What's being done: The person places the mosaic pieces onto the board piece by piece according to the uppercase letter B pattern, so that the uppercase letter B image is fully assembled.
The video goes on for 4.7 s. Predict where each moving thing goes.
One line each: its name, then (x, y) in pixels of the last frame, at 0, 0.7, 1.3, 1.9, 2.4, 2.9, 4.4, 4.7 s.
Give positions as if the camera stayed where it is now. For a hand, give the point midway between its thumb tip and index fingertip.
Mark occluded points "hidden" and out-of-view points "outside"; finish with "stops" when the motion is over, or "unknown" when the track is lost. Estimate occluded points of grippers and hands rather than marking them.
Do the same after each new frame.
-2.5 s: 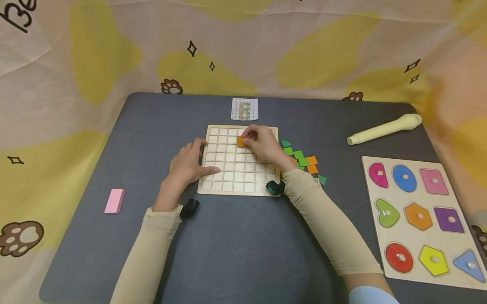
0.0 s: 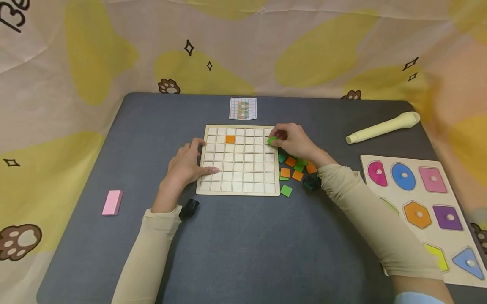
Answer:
light green square tile: (272, 140) (242, 137) stops
dark green quarter-circle tile: (288, 144) (288, 144) (288, 144) (291, 144) (293, 144) (277, 134) (249, 140) (249, 140)
right hand: (268, 141) (241, 135) (238, 137) (266, 139) (289, 144) (275, 135) (259, 144) (274, 148)

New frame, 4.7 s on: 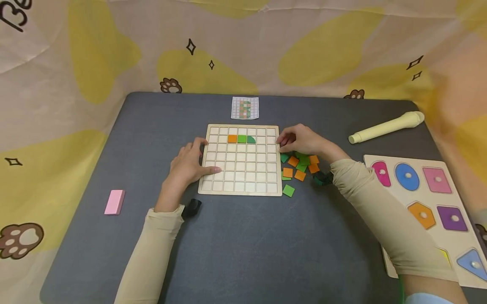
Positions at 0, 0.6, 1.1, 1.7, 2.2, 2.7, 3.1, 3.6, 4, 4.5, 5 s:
light green square tile: (304, 160) (303, 157) (301, 152) (285, 144) (271, 140) (250, 145) (235, 146) (231, 148) stops
right hand: (276, 147) (298, 158) (296, 153) (282, 142) (269, 138) (247, 143) (233, 143) (229, 146) (234, 147) (269, 147) (288, 156)

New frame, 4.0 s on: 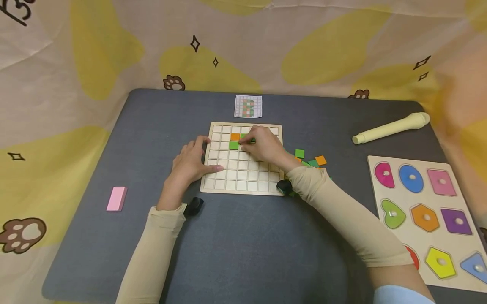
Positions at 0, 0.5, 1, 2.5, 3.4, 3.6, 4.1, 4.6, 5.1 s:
orange square tile: (296, 161) (296, 161) (296, 161) (270, 143) (254, 147) stops
right hand: (237, 145) (272, 146) (291, 155) (268, 143) (258, 146) (271, 148) (294, 154) (297, 172) (298, 168)

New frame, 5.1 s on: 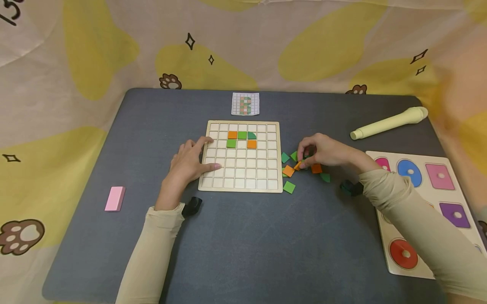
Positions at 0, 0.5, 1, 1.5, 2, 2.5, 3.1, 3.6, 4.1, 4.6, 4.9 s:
orange square tile: (299, 165) (266, 145) (235, 150) (231, 153) stops
light green square tile: (294, 156) (294, 156) (294, 156) (294, 156) (294, 156) (294, 156) (294, 156) (297, 154) (262, 148) (242, 151) (240, 153)
right hand: (296, 165) (266, 142) (235, 148) (227, 149) (226, 147) (256, 148) (285, 159) (290, 156) (259, 147) (240, 149) (239, 151)

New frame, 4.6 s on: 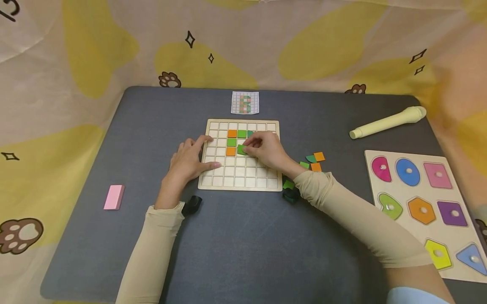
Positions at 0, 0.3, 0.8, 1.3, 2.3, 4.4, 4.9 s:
dark green quarter-circle tile: (285, 156) (285, 156) (285, 156) (285, 156) (273, 150) (251, 151) (251, 151)
right hand: (240, 148) (239, 150) (265, 147) (288, 151) (270, 150) (281, 163) (297, 167)

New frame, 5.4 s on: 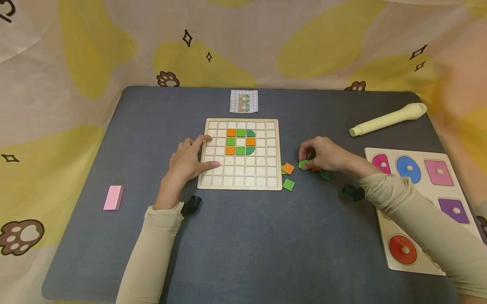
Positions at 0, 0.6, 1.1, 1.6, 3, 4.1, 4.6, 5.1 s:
light green square tile: (303, 164) (265, 151) (235, 159) (229, 160) stops
orange square tile: (316, 169) (316, 169) (316, 169) (316, 169) (316, 169) (316, 169) (314, 167) (303, 158)
right hand: (298, 164) (261, 150) (235, 158) (229, 158) (294, 151) (305, 162) (306, 165) (297, 161)

